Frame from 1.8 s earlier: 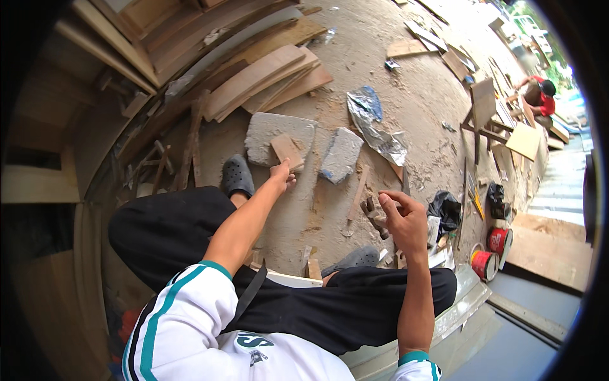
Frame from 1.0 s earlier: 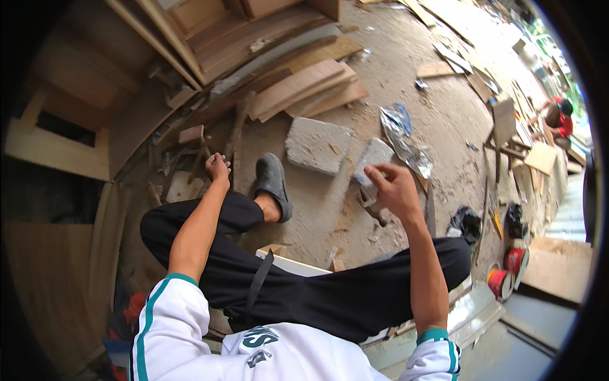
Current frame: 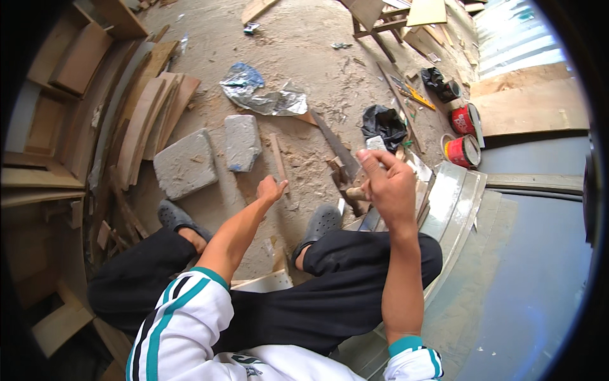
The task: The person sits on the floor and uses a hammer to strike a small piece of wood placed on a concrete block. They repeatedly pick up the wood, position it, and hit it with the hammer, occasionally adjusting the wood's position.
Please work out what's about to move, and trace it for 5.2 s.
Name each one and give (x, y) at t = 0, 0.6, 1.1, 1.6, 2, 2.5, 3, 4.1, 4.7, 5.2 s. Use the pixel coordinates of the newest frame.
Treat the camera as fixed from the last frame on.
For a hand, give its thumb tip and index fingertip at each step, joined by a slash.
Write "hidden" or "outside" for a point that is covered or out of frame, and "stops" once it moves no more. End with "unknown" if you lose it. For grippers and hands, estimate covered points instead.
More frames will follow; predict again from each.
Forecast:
claw hammer with wooden handle: (354, 192) (327, 187) (294, 206) (220, 261) (189, 351) (181, 353) (179, 308) (282, 138) (170, 219) (246, 183)
thin wooden strip: (278, 160) (284, 160) (115, 200) (113, 194) hidden hidden hidden hidden hidden hidden
crumpled silver and blue foil bag: (261, 94) (261, 94) (261, 94) (261, 94) (261, 94) (261, 94) (261, 94) (262, 90) (73, 258) hidden
left hand: (284, 182)/(272, 183) (272, 178)/(270, 183) (118, 219)/(117, 221) (133, 206)/(117, 203) (193, 171)/(181, 154) (198, 190)/(190, 178) (217, 179)/(213, 174) (240, 101)/(239, 92) (85, 270)/(73, 258) (164, 185)/(155, 171)
right hand: (361, 152)/(356, 158) (337, 160)/(335, 165) (293, 149)/(298, 154) (265, 143)/(270, 146) (263, 190)/(262, 195) (327, 186)/(311, 187) (296, 139)/(290, 153) (273, 167)/(280, 169) (192, 197)/(205, 196) (249, 149)/(255, 160)

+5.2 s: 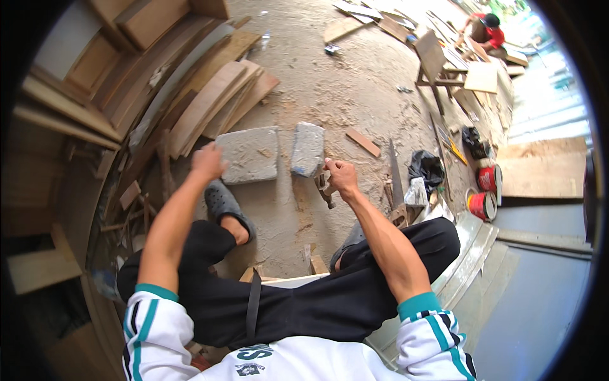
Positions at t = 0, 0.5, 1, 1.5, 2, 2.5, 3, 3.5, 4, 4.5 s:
claw hammer with wooden handle: (326, 188) (352, 194) stops
flat reddish wood piece: (363, 142) (363, 142) (359, 142) (315, 114) (334, 109) (245, 163) (156, 222) (109, 237) hidden hidden
left hand: (226, 165)/(220, 149) (317, 196)/(309, 158) (321, 198)/(311, 161) (321, 197)/(312, 163) (327, 189)/(317, 159) (252, 170)/(259, 171) (141, 231)/(149, 227) (169, 211)/(160, 210) (265, 217)/(257, 204) (283, 236)/(279, 223)
right hand: (325, 159)/(324, 171) (365, 178)/(368, 181) (362, 158)/(372, 147) (322, 132)/(323, 125) (329, 127)/(331, 127) (253, 186)/(253, 180) (187, 232)/(185, 202) (302, 190)/(311, 183) (347, 205)/(356, 187) (356, 195)/(356, 183)

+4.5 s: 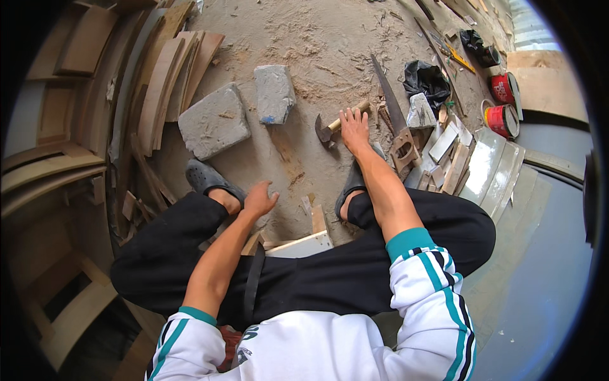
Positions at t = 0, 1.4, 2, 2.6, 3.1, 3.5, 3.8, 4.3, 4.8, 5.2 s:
claw hammer with wooden handle: (340, 123) (330, 152) (327, 153) (355, 157) (353, 156) (357, 161) (355, 158) (359, 163) stops
left hand: (277, 193)/(269, 180) (301, 147)/(299, 153) (295, 146)/(291, 142) (274, 165)/(271, 158) (291, 185)/(296, 171) (312, 194)/(313, 190) (335, 220)/(334, 214) (335, 214)/(330, 212) (340, 92)/(330, 99) (316, 137)/(307, 137)
right hand: (347, 126)/(343, 113) (327, 167)/(339, 162) (320, 169)/(333, 164) (353, 167)/(357, 166) (357, 167)/(362, 164) (359, 172)/(366, 173) (353, 169)/(359, 171) (350, 174)/(354, 176) (345, 171)/(350, 173) (347, 169)/(350, 174)

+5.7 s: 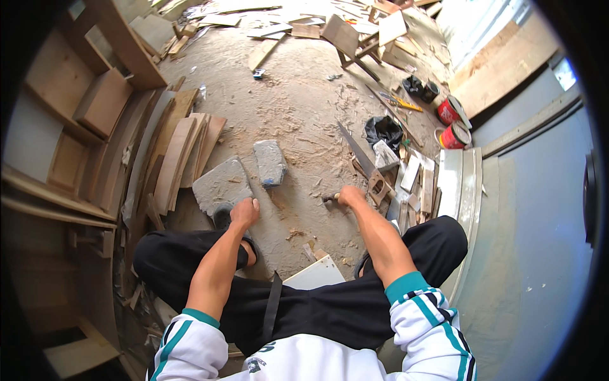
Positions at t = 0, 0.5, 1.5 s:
claw hammer with wooden handle: (338, 197) (354, 192) hidden
left hand: (257, 201)/(252, 205) (274, 203)/(269, 203) (278, 173)/(265, 162)
right hand: (343, 203)/(346, 200) (365, 191)/(367, 187) (376, 153)/(383, 150)

